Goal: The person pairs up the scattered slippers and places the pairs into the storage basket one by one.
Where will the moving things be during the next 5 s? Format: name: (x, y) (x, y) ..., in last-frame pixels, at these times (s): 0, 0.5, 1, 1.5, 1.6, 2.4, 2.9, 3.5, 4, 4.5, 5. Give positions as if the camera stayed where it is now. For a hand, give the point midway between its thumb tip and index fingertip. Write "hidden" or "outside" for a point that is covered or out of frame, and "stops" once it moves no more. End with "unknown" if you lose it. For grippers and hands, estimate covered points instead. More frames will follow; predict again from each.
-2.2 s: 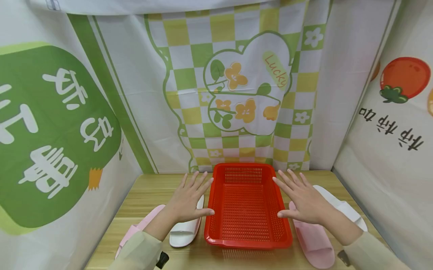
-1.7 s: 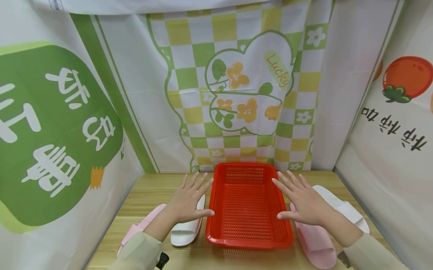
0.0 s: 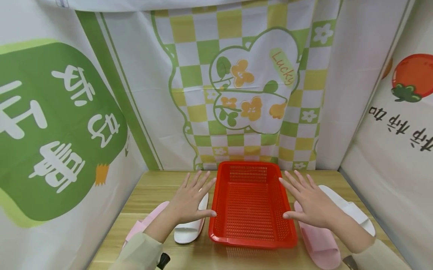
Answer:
pink slipper: (145, 225) (145, 225) (145, 225) (145, 225) (145, 225) (145, 225) (145, 225) (145, 225) (145, 225) (145, 225) (157, 221)
left hand: (210, 193) (202, 196) (190, 201) (177, 207) (173, 207) (160, 214) (155, 219) (151, 221) (149, 224) (148, 226) (148, 228)
right hand: (273, 194) (282, 195) (293, 196) (304, 201) (306, 202) (312, 215) (311, 222) (311, 226) (306, 227) (304, 230) (304, 232)

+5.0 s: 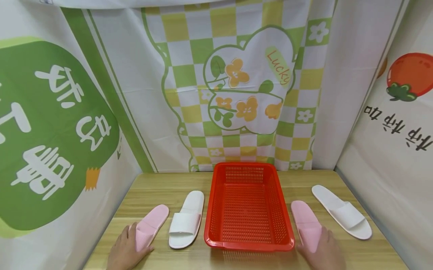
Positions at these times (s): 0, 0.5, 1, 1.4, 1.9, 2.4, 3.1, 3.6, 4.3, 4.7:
pink slipper: (145, 234) (144, 234) (145, 234) (144, 234) (141, 233) (142, 230) (145, 226) (148, 223) (155, 216) (162, 211)
pink slipper: (311, 233) (310, 234) (310, 234) (310, 234) (311, 233) (313, 232) (317, 222) (319, 216) (323, 210) (324, 204)
left hand: (141, 233) (141, 232) (140, 232) (139, 233) (136, 232) (136, 230) (138, 226) (140, 223) (146, 216) (152, 209)
right hand: (301, 233) (301, 234) (304, 234) (304, 234) (305, 234) (307, 233) (311, 226) (314, 220) (318, 216) (319, 209)

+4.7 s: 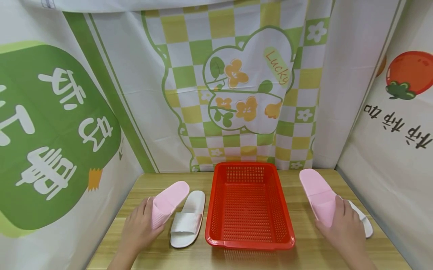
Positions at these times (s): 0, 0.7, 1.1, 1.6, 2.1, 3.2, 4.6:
pink slipper: (162, 208) (175, 202) (181, 201) (190, 198) (198, 196) (212, 199) (220, 200)
pink slipper: (323, 202) (320, 200) (317, 197) (309, 193) (303, 191) (288, 191) (276, 198)
left hand: (154, 209) (167, 203) (173, 202) (181, 200) (189, 198) (201, 199) (209, 199)
right hand: (319, 208) (315, 204) (313, 201) (306, 199) (301, 197) (289, 195) (280, 201)

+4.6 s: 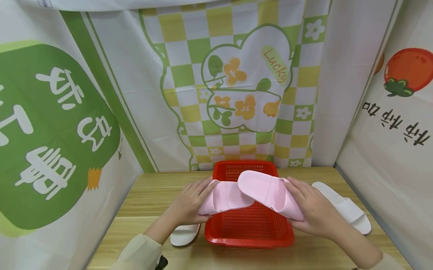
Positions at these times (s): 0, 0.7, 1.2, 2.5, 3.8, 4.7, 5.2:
pink slipper: (219, 198) (220, 195) (221, 196) (224, 199) (229, 201) (231, 199) (232, 198)
pink slipper: (275, 196) (271, 198) (266, 200) (262, 200) (257, 202) stops
left hand: (208, 198) (210, 194) (212, 194) (217, 197) (223, 201) (225, 199) (226, 198)
right hand: (279, 199) (275, 201) (271, 202) (265, 200) (260, 203) stops

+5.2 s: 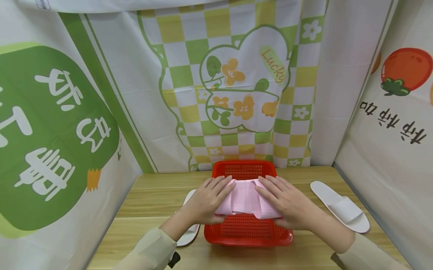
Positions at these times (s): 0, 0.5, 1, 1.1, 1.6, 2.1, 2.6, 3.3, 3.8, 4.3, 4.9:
pink slipper: (255, 199) (255, 199) (254, 199) (254, 199) (254, 199) (253, 200) (253, 201) (253, 203) (252, 204) (252, 206) (252, 209)
right hand: (257, 201) (256, 201) (255, 202) (255, 202) (254, 203) (253, 203) (251, 203) (249, 205) (249, 205) (249, 208) (249, 214)

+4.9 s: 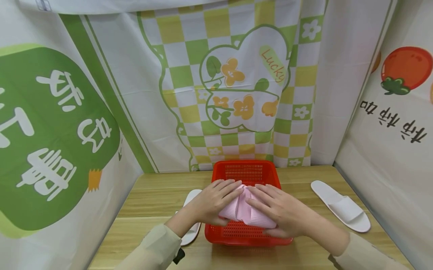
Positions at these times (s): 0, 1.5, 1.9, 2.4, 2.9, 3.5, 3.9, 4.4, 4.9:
pink slipper: (236, 204) (236, 206) (236, 205) (236, 205) (235, 202) (235, 196) (237, 192) (242, 187) (245, 183)
pink slipper: (252, 208) (251, 211) (251, 211) (251, 210) (250, 209) (251, 204) (253, 200) (257, 195) (258, 191)
left hand: (231, 203) (231, 205) (231, 204) (231, 204) (230, 201) (222, 199) (213, 199) (210, 205) (210, 209)
right hand: (249, 213) (249, 216) (249, 216) (249, 216) (249, 214) (251, 211) (253, 206) (256, 200) (255, 195)

